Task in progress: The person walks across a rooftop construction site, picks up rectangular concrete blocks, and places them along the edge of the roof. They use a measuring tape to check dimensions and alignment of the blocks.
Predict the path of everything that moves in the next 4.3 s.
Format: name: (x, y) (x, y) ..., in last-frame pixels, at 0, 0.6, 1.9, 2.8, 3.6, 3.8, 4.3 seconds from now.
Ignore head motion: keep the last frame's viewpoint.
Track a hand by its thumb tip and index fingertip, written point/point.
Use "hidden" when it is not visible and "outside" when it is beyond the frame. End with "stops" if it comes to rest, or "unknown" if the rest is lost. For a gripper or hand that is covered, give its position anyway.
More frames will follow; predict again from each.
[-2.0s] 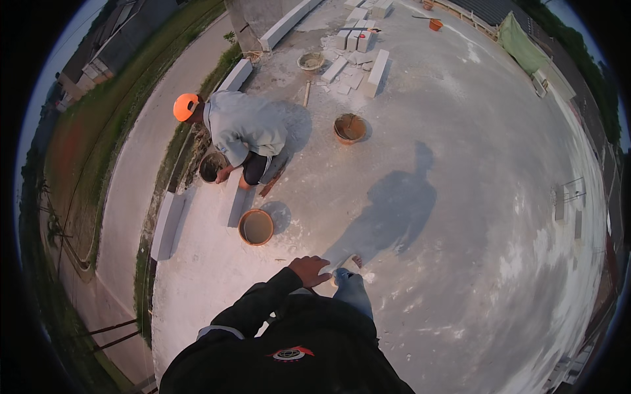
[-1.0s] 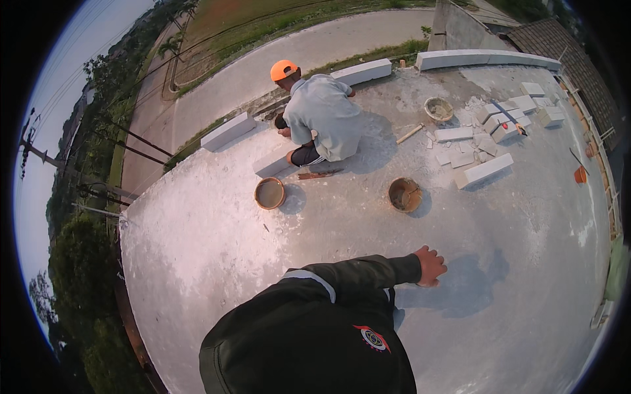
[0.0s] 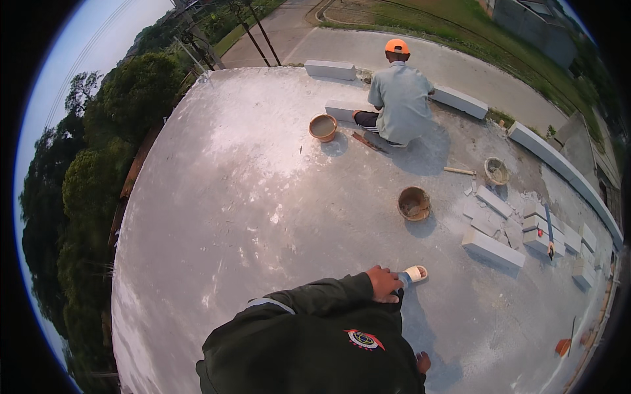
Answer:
left hand: (394, 303)/(399, 288) (544, 321)/(552, 312) (461, 309)/(450, 301) (505, 314)/(497, 317) (513, 335)/(507, 338) (509, 345)/(502, 348) (515, 328)/(507, 331)
right hand: (426, 351)/(424, 350) (466, 372)/(462, 371) (517, 345)/(514, 345) (547, 261)/(549, 259) (502, 258)/(505, 246) (513, 248)/(519, 239) (531, 240)/(537, 234)

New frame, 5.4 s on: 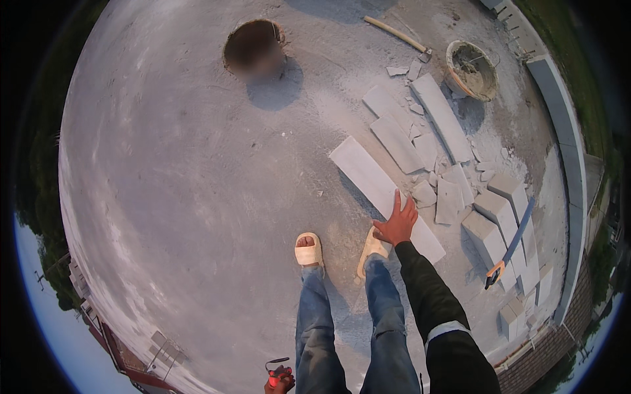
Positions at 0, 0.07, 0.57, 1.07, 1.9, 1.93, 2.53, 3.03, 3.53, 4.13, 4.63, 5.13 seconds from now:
long white concrete block: (386, 197) (387, 193) (379, 183) (380, 221) (168, 30) (162, 27) outside outside hidden hidden hidden hidden
red tape measure: (274, 379) (277, 380) (241, 377) (211, 371) (95, 265) (93, 258) (48, 102) (70, 69) hidden hidden hidden hidden
left hand: (284, 375)/(286, 367) (285, 378)/(287, 372) (291, 383)/(295, 378) (224, 364)/(227, 359) (108, 263)/(112, 268) (106, 256)/(109, 261) (55, 102)/(56, 105) (77, 68)/(77, 74) (92, 18)/(92, 24) unknown
right hand: (374, 225)/(397, 192) (380, 220)/(401, 186) (391, 220)/(403, 182) (381, 299)/(419, 242) (130, 86)/(161, 7) (124, 76)/(154, 2) (135, 9)/outside outside unknown

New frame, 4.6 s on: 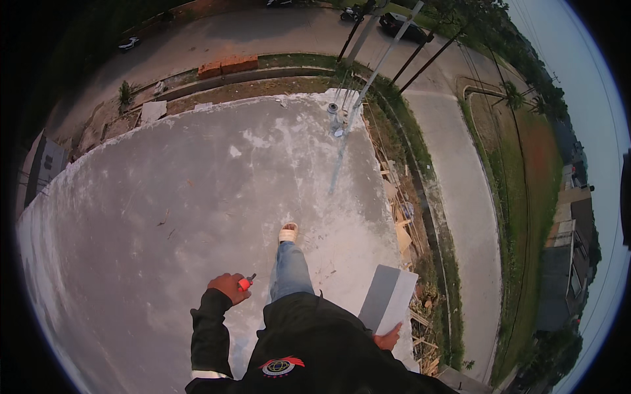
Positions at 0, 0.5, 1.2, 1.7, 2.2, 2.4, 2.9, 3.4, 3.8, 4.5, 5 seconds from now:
long white concrete block: (387, 305) (386, 213) (375, 160) (361, 134) (361, 127) (360, 129) (360, 128) (361, 128) (367, 133) stops
red tape measure: (244, 284) (280, 197) (320, 115) (316, 149) (322, 152) (323, 155) (321, 155) (319, 156) (309, 151) (287, 113) (306, 111)
left hand: (249, 294)/(241, 282) (391, 81)/(392, 76) (327, 116)/(318, 116) (321, 151)/(314, 147) (328, 155)/(318, 152) (329, 158)/(319, 154) (327, 158)/(318, 155) (324, 159)/(315, 156) (315, 155)/(307, 152) (289, 120)/(289, 116) (307, 117)/(302, 118)
right hand: (372, 330)/(404, 319) (376, 262)/(404, 246) (373, 167)/(391, 157) (361, 143)/(374, 132) (361, 136)/(372, 125) (361, 138)/(372, 126) (362, 137)/(370, 125) (361, 137)/(370, 128) (347, 159)/(351, 162) (306, 159)/(309, 174) (270, 191)/(262, 199)

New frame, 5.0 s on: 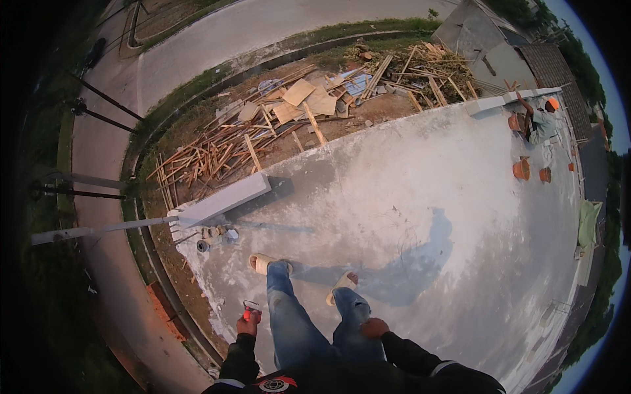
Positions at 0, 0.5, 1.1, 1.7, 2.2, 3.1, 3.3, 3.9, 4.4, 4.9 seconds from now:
red tape measure: (247, 314) (307, 300) (309, 183) (461, 171) (487, 175) (544, 187) (549, 190) (570, 178) (569, 188) (571, 179)
left hand: (256, 312)/(257, 314) (317, 297)/(314, 298) (314, 174)/(313, 186) (467, 178)/(460, 177) (490, 181)/(483, 176) (544, 192)/(544, 192) (549, 191)/(548, 191) (570, 181)/(569, 181) (569, 191)/(569, 192) (571, 180)/(570, 182)
right hand: (358, 326)/(364, 326) (431, 316)/(428, 317) (462, 289)/(458, 288) (484, 288)/(477, 289) (503, 296)/(495, 298) (537, 263)/(535, 263) (554, 249)/(552, 249) (554, 244)/(553, 243) (570, 233)/(569, 233) (578, 212)/(577, 212)

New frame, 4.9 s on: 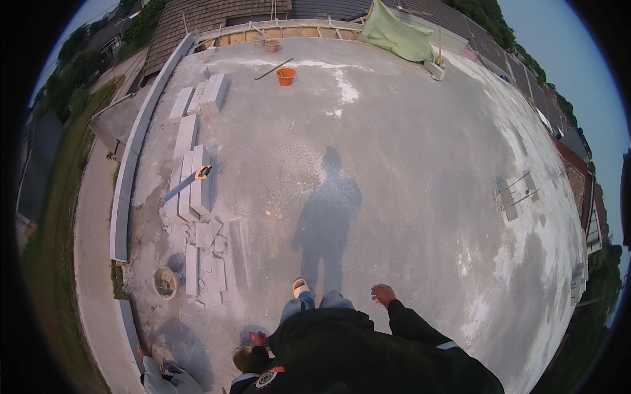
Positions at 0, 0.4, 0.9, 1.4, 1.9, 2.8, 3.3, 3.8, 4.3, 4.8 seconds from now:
red tape measure: (256, 337) (227, 231) (215, 226) (176, 157) (192, 158) hidden hidden hidden (221, 98) (246, 87)
long white concrete block: (185, 136) (185, 136) (185, 136) (185, 136) (185, 136) (193, 145) (193, 147) (192, 142) (192, 136) (169, 119)
left hand: (260, 331)/(264, 336) (230, 224)/(235, 231) (216, 218)/(223, 226) (174, 152)/(181, 155) (186, 158)/(194, 161) (214, 108)/(217, 112) (215, 102)/(218, 106) (216, 96)/(220, 101) (215, 100)/(222, 102) (242, 89)/(245, 88)
right hand: (371, 289)/(370, 290) (365, 247)/(365, 249) (287, 113)/(289, 114) (254, 100)/(258, 100) (196, 93)/(198, 93) (182, 146)/(182, 146) (182, 145)/(183, 146) (193, 129)/(186, 138) (198, 125)/(187, 133) (178, 110)/(164, 116)

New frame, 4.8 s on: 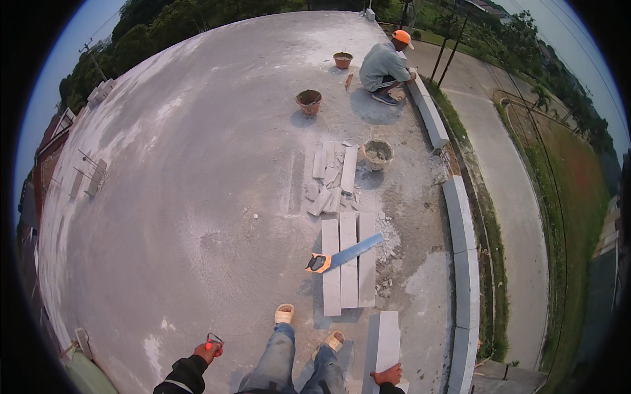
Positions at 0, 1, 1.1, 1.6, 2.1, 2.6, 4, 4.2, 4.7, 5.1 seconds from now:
red tape measure: (212, 347) (140, 218) (140, 207) (158, 156) (197, 64) (227, 58) (297, 17) (306, 8) (324, 5) (335, 3)
long white concrete block: (385, 353) (296, 199) (288, 181) (267, 106) (274, 81) (289, 49) (337, 16) (342, 11) (354, 14) (364, 6)
left hand: (218, 344)/(218, 351) (142, 212)/(145, 221) (143, 200)/(146, 209) (161, 150)/(162, 158) (200, 60)/(201, 66) (227, 55)/(228, 59) (299, 15)/(298, 18) (308, 7)/(307, 10) (325, 4)/(323, 7) (335, 1)/(335, 4)
right hand: (372, 373)/(402, 364) (296, 243)/(324, 235) (286, 218)/(313, 211) (257, 128)/(278, 121) (271, 94)/(277, 94) (280, 57)/(290, 56) (328, 18)/(336, 17) (335, 12)/(342, 12) (350, 13)/(354, 14) (359, 5)/(366, 6)

